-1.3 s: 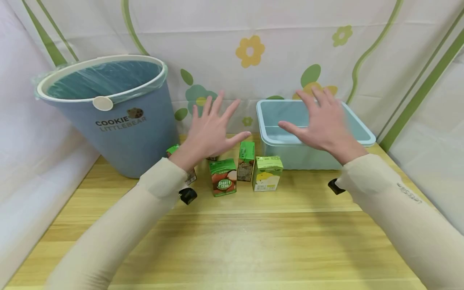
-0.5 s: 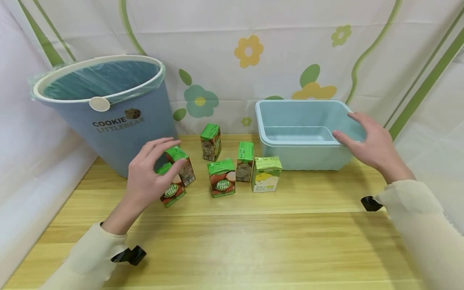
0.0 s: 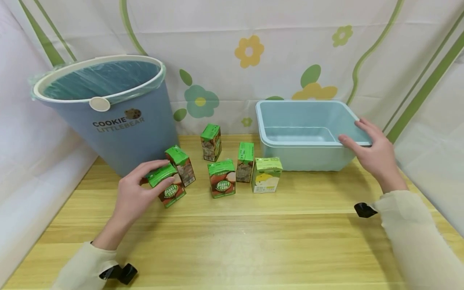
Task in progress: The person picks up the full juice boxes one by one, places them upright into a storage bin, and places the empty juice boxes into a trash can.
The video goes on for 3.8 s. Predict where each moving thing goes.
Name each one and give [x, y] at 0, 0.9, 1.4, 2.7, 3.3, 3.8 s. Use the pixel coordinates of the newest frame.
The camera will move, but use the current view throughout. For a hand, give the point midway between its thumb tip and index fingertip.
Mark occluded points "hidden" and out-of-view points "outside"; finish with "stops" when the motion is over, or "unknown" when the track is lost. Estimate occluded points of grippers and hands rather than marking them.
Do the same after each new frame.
red and green juice box: [168, 186] [168, 185] [167, 185] [157, 159] [179, 137] [205, 123]
left hand: [169, 171] [162, 177] [158, 178] [144, 147] [167, 123] [196, 107]

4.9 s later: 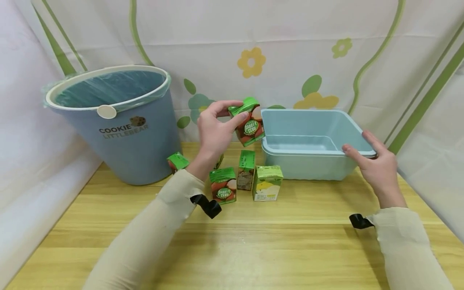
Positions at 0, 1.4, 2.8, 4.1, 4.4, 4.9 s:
red and green juice box: [248, 122] [278, 123] [290, 140] [283, 146] stops
left hand: [245, 106] [275, 109] [291, 134] [294, 131] [276, 132] [241, 140]

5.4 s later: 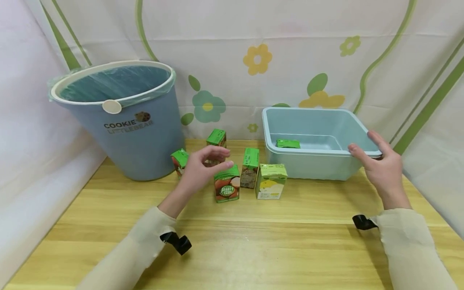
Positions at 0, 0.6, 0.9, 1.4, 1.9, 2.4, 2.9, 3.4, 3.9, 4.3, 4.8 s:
red and green juice box: [227, 184] [227, 183] [227, 183] [226, 182] [222, 167] [222, 152] [229, 134] [243, 127] [256, 121] [268, 114] [277, 111]
left hand: [231, 158] [226, 175] [223, 176] [220, 172] [214, 158] [212, 141] [218, 124] [230, 116] [244, 109] [254, 103] [265, 99]

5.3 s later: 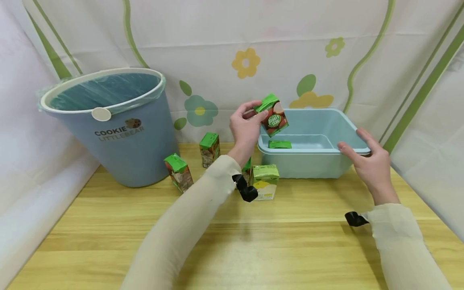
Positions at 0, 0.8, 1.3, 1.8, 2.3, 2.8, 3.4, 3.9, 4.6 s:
red and green juice box: [273, 115] [274, 123] [275, 130] [280, 133] [283, 137] [281, 137] stops
left hand: [265, 105] [272, 114] [278, 121] [281, 124] [284, 135] [284, 131] [286, 130] [277, 126] [267, 141]

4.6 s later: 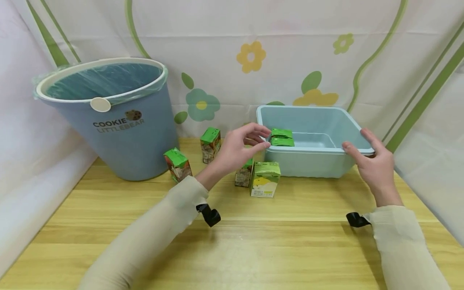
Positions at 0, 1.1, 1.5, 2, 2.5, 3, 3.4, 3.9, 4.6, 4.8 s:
yellow and light green juice box: [265, 180] [265, 180] [266, 179] [268, 182] [268, 184] [269, 185] [270, 178] [277, 164] [286, 136] [286, 127]
left hand: [271, 139] [270, 167] [270, 171] [271, 176] [268, 181] [269, 181] [269, 171] [272, 154] [275, 124] [275, 114]

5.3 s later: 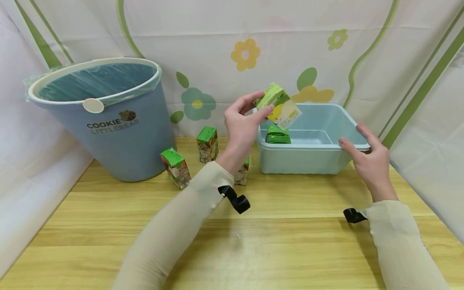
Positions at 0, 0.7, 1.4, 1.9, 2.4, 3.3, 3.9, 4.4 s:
yellow and light green juice box: [279, 107] [275, 103] [278, 108] [281, 117] [280, 120] [275, 124] stops
left hand: [270, 98] [270, 95] [279, 99] [284, 111] [283, 113] [283, 115] [280, 115] [265, 114]

